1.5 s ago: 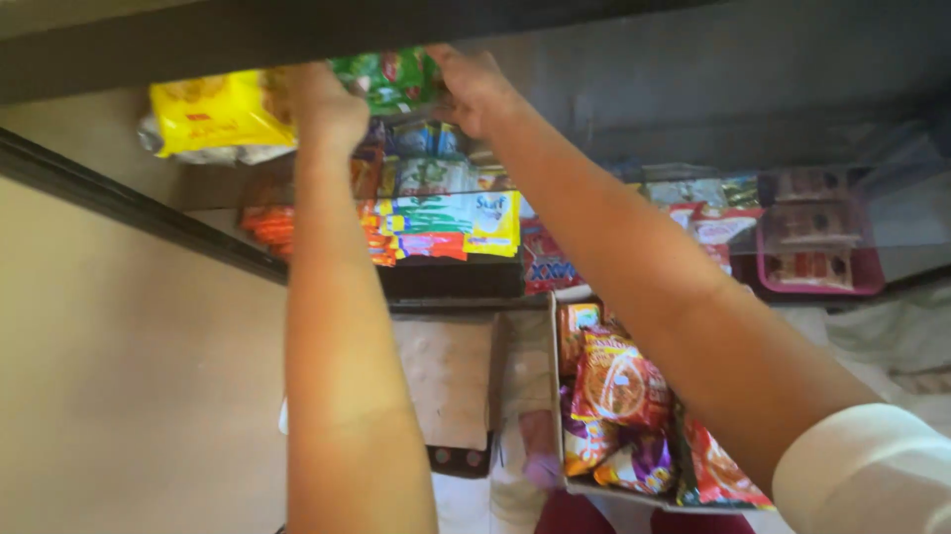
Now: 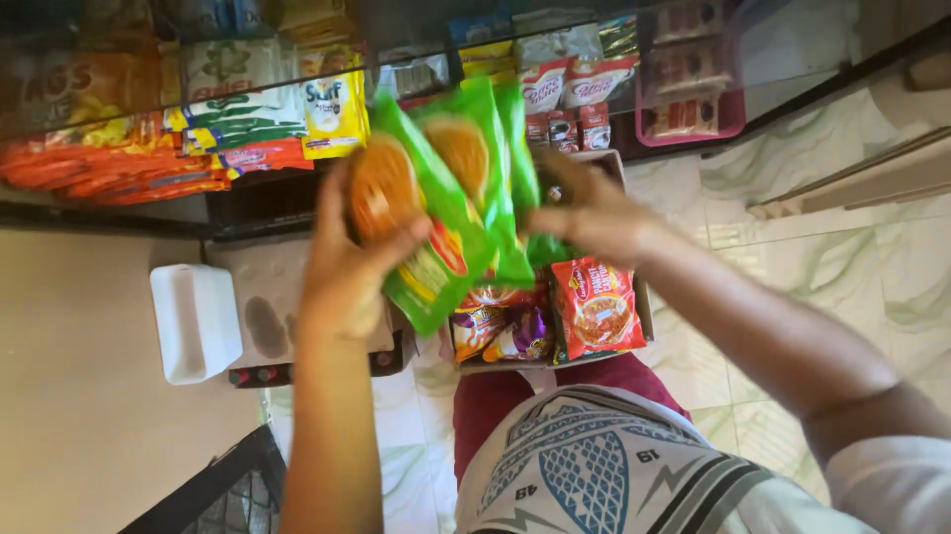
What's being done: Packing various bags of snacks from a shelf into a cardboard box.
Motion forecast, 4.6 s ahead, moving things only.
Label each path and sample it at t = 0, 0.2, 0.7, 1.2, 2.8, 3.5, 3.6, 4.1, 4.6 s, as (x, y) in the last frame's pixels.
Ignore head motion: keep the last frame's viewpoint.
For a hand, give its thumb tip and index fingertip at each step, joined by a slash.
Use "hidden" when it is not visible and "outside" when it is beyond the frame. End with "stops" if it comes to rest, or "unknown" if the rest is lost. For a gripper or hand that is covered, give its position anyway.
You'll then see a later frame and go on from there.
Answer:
green noodle packet bunch: (443, 193) (469, 223) (484, 226) (491, 226) (526, 252) stops
yellow-green Knorr sachets: hidden hidden hidden hidden hidden outside outside (656, 224) (629, 242)
left hand: (422, 223)/(360, 146) (457, 233)/(409, 189) (478, 239)/(422, 192) (494, 246)/(446, 194) outside outside outside (642, 248)/(636, 233) (630, 273)/(580, 228)
right hand: (522, 219)/(526, 145) (524, 224)/(523, 185) (523, 232)/(549, 174) (523, 231)/(527, 177) outside outside outside (676, 253)/(689, 219) (649, 256)/(657, 249)

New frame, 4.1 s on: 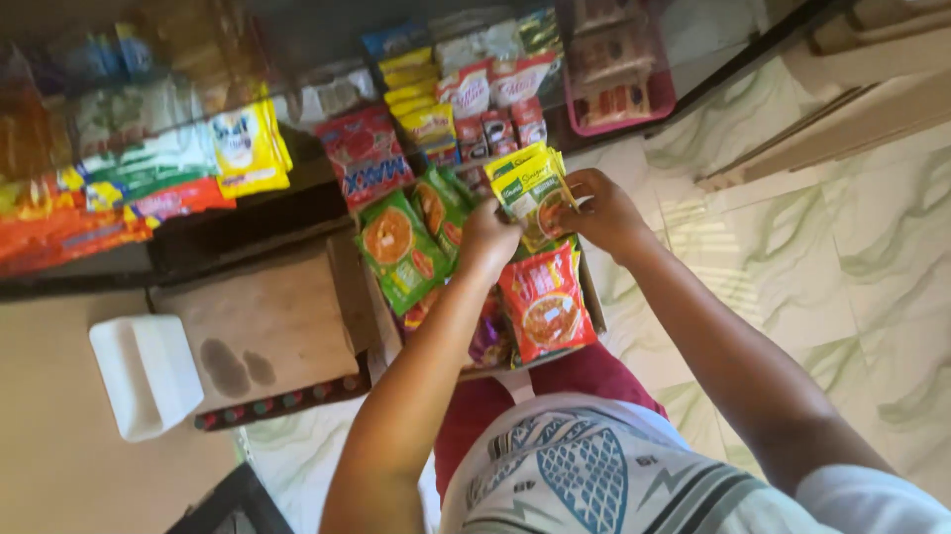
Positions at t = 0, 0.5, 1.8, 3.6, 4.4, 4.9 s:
yellow-green Knorr sachets: (532, 193) (525, 214) hidden (241, 304) stops
large yellow noodle bag: hidden hidden outside outside (316, 299) (302, 327)
teal snack packet: hidden hidden outside (102, 104) (382, 167) (385, 190)
left hand: (527, 219)/(521, 206) (535, 246)/(482, 211) outside outside (351, 371)/(353, 366) (334, 337)/(288, 329)
right hand: (558, 217)/(565, 183) (549, 226)/(557, 218) outside (176, 65)/(187, 59) (410, 193)/(415, 181) (397, 189)/(387, 169)

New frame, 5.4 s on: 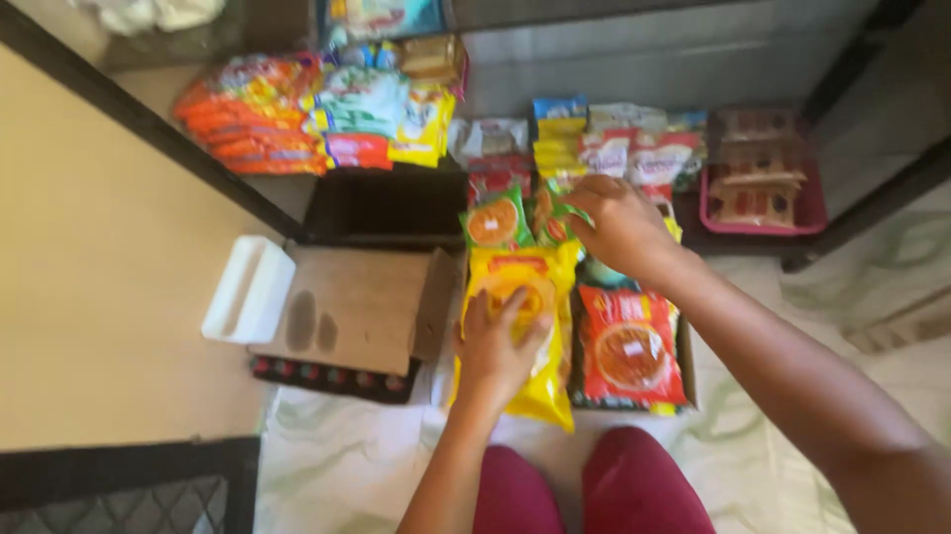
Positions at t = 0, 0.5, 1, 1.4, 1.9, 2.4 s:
teal snack packet: (383, 15) (407, 9) (427, 72) (575, 244) (578, 254) (615, 302)
left hand: (547, 325)/(521, 289) outside (403, 80)/(388, 44) (552, 257)/(561, 224) (552, 273)/(561, 246) (477, 194)/(471, 168)
right hand: (570, 222)/(564, 202) (388, 98)/(381, 70) (463, 78)/(459, 70) (584, 254)/(590, 228) (585, 264)/(588, 248) (521, 190)/(515, 174)

